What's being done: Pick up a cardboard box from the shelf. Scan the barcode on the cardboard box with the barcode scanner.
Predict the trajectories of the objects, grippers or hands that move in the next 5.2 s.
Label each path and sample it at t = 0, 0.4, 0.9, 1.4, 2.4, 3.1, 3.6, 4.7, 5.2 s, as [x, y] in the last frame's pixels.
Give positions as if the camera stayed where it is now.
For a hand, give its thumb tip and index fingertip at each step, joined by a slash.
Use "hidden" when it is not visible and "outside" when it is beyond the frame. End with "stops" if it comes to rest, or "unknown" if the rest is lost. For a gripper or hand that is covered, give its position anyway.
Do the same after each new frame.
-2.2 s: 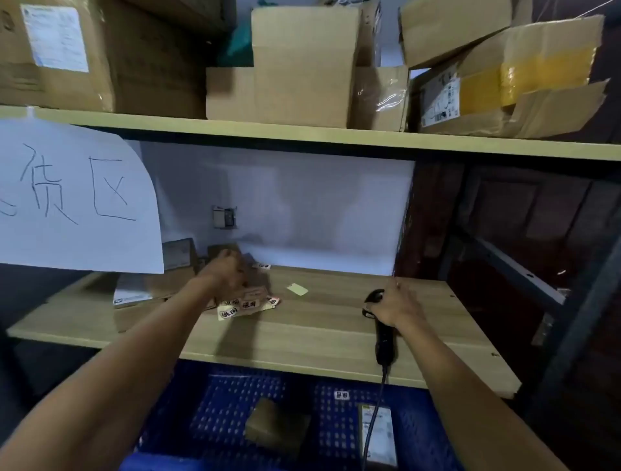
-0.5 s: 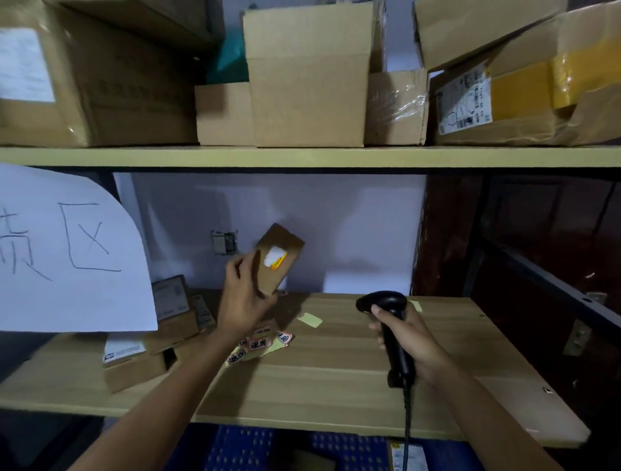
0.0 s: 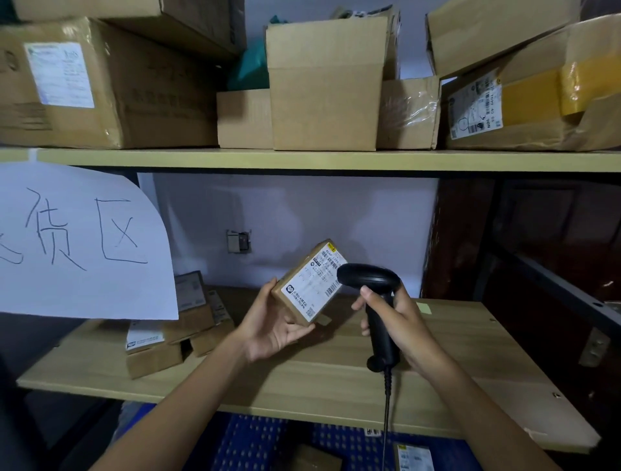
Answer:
small cardboard box with white shipping label: [310, 283] [306, 285] [283, 282] [263, 282] [265, 284] [265, 285] [265, 287] [265, 286] [278, 291]
black handheld barcode scanner: [376, 311] [370, 311] [373, 308] [369, 314] [371, 312] [371, 315] [368, 317] [370, 324] [356, 327]
left hand: [281, 278]/[310, 291] [282, 286]/[311, 296] [256, 290]/[281, 291] [239, 293]/[261, 293] [241, 294]/[263, 293] [239, 295]/[262, 294] [240, 295]/[264, 296] [241, 296]/[265, 297] [246, 283]/[271, 300]
right hand: [359, 290]/[363, 281] [349, 292]/[360, 280] [361, 280]/[355, 289] [358, 284]/[355, 292] [361, 284]/[355, 289] [360, 288]/[356, 292] [357, 289]/[354, 292] [354, 294]/[354, 299] [330, 329]/[339, 284]

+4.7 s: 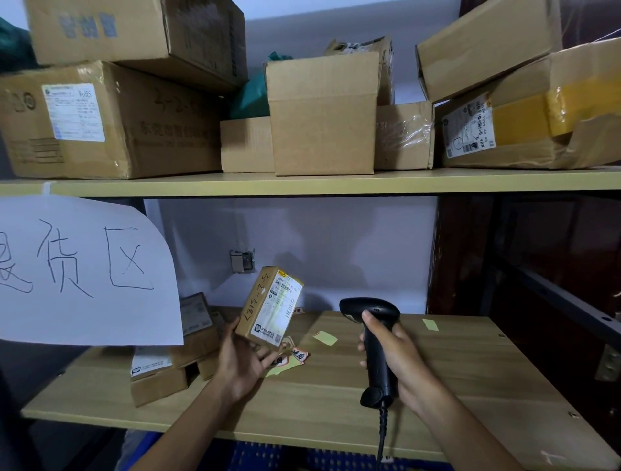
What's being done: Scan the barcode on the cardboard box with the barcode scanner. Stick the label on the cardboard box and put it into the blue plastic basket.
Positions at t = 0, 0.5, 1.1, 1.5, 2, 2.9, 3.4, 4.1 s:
small cardboard box with white shipping label: [270, 307] [283, 311] [281, 312] [284, 312] [282, 306] [284, 322] [278, 323] [244, 317]
black handheld barcode scanner: [376, 345] [361, 349] [362, 346] [370, 341] [395, 336] [437, 374] [436, 380] [434, 382]
left hand: [246, 318]/[270, 318] [251, 304]/[276, 320] [246, 295]/[270, 314] [255, 307]/[276, 319] [265, 328]/[284, 318] [263, 339]/[291, 333] [256, 334]/[283, 330] [228, 330]/[252, 322]
right hand: [358, 314]/[359, 318] [336, 351]/[342, 305] [339, 353]/[345, 302] [346, 342]/[357, 300] [375, 313]/[373, 318] [411, 346]/[431, 347] [405, 343]/[437, 351] [369, 331]/[371, 313]

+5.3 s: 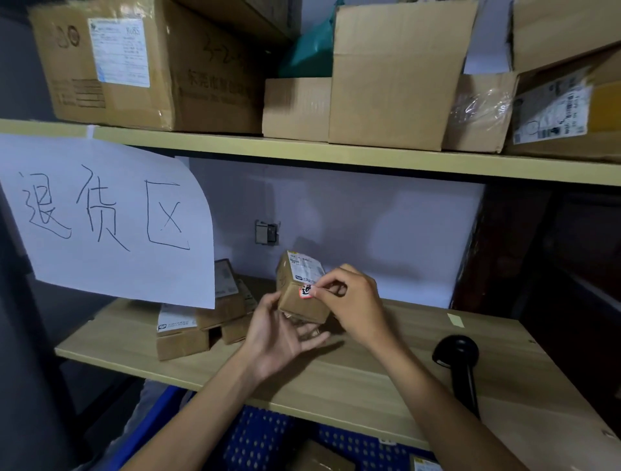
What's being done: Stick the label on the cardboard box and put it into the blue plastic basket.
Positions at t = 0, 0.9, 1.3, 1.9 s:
small cardboard box with white shipping label: [303, 286] [350, 403] outside [331, 453]
red-bordered white sticker label: [307, 290] [361, 379] outside hidden
left hand: [288, 293]/[314, 293] [349, 387]/[331, 349] outside/[313, 468] outside/[307, 419]
right hand: [310, 291]/[316, 288] [364, 386]/[355, 373] outside outside/[348, 438]

